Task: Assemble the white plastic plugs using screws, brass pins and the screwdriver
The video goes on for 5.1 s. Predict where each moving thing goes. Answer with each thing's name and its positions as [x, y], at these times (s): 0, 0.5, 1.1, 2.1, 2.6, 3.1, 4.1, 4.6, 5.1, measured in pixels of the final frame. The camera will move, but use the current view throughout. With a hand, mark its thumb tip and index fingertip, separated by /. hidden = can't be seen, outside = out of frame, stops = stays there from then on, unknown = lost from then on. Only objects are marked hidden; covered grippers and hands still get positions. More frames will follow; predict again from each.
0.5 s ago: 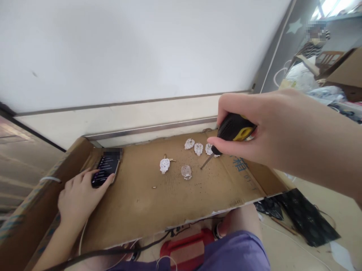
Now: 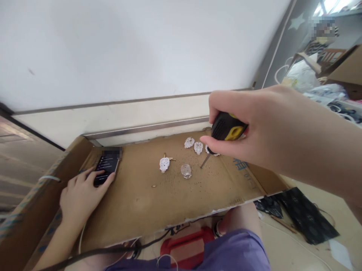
black and yellow screwdriver: [223, 132] [216, 130] [216, 124] [225, 127] [223, 129] [219, 128] [210, 167] stops
white plastic plug body: [164, 164] [164, 164] [164, 164] [164, 164] [164, 164] [164, 164] [157, 166] [157, 168] [158, 171]
clear plastic plug cover: [186, 171] [186, 171] [184, 172] [184, 171] [184, 171] [180, 171] [178, 168] [178, 163] [179, 150]
left hand: [112, 174]/[102, 172] [150, 173]/[150, 162] [185, 174]/[184, 173] [100, 176]/[94, 168] [129, 170]/[129, 161] [188, 177]/[187, 164] [168, 161]/[172, 157] [163, 169]/[163, 162] [166, 159]/[163, 158]
right hand: [207, 137]/[232, 128] [208, 137]/[211, 124] [207, 134]/[208, 119] [216, 140]/[220, 124] [209, 144]/[217, 128] [207, 144]/[211, 129] [216, 175]/[213, 167] [176, 164]/[178, 157] [176, 154]/[177, 143]

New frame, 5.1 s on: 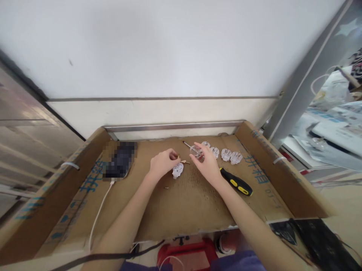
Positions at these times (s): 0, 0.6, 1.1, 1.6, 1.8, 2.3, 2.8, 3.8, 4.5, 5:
clear plastic plug cover: [196, 152] [195, 154] [193, 154] [193, 155] [192, 155] [189, 155] [191, 155] [191, 150] [192, 152] [192, 153]
brass pin: [179, 157] [180, 158] [184, 154] [188, 153] [187, 154] [185, 153] [185, 154] [179, 162] stops
left hand: [181, 159]/[178, 158] [179, 160]/[178, 160] [182, 157]/[181, 158] [185, 156]/[187, 153] [184, 155]/[187, 154] [183, 153]/[185, 150] [184, 154]/[184, 155] [163, 151]/[161, 153] [147, 148]/[149, 152] unknown

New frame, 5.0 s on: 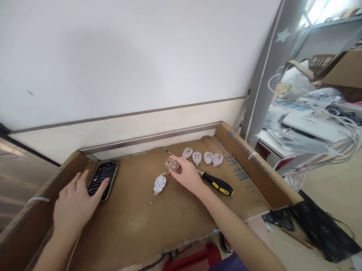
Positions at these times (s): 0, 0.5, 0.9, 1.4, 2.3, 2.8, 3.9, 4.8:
brass pin: [163, 174] [163, 174] [163, 174] [163, 174] [163, 174] hidden [167, 170] [167, 168]
right hand: [171, 170]/[170, 157] [171, 171]/[170, 158] [171, 171]/[170, 159] [171, 172]/[170, 159] [173, 170]/[173, 160] [175, 161]/[176, 156] [170, 169]/[170, 167] [169, 168]/[170, 168]

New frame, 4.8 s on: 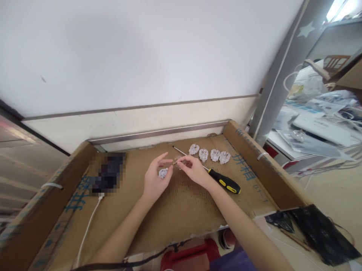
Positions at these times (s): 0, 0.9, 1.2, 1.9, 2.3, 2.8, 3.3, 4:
left hand: [171, 166]/[167, 154] [172, 166]/[171, 157] [171, 166]/[170, 157] [173, 168]/[175, 165] [173, 168]/[175, 166] [163, 166]/[162, 158] [116, 169]/[105, 159] [166, 172]/[167, 169]
right hand: [176, 162]/[177, 163] [177, 163]/[177, 164] [176, 162]/[176, 164] [178, 161]/[177, 153] [179, 162]/[177, 154] [179, 161]/[177, 153] [179, 160]/[178, 153] [181, 159]/[181, 151]

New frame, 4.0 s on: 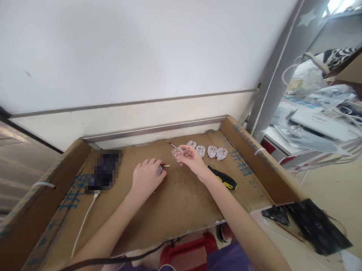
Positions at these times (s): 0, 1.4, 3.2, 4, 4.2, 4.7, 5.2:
white plastic plug body: [159, 171] [159, 171] [159, 171] [151, 173] [162, 169] [169, 172] [169, 172]
clear plastic plug cover: [178, 154] [177, 162] [175, 156] [182, 158] [181, 158] [178, 153] [175, 153]
left hand: [162, 169]/[163, 167] [169, 163]/[169, 161] [108, 175]/[101, 170] [159, 171]/[159, 168] [159, 170]/[163, 161] [100, 180]/[101, 174] [122, 174]/[119, 165]
right hand: [176, 156]/[177, 148] [171, 165]/[171, 156] [177, 155]/[174, 153] [180, 152]/[177, 154] [180, 152]/[177, 153] [178, 157]/[177, 151] [178, 154]/[176, 159]

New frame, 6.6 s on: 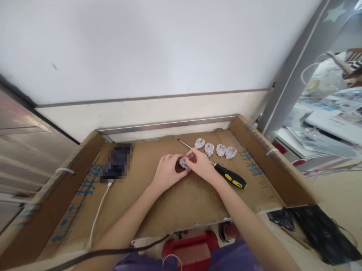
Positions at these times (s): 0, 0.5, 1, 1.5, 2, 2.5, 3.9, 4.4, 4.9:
white plastic plug body: [183, 163] [182, 162] [180, 161] [181, 156] stops
left hand: [188, 170]/[184, 159] [185, 169]/[183, 156] [184, 167]/[181, 153] [180, 160]/[179, 150] [180, 162]/[180, 151] unknown
right hand: [183, 157]/[187, 158] [183, 158]/[185, 160] [183, 160]/[183, 150] [182, 159]/[180, 151] [183, 157]/[179, 153] [183, 155]/[182, 153] stops

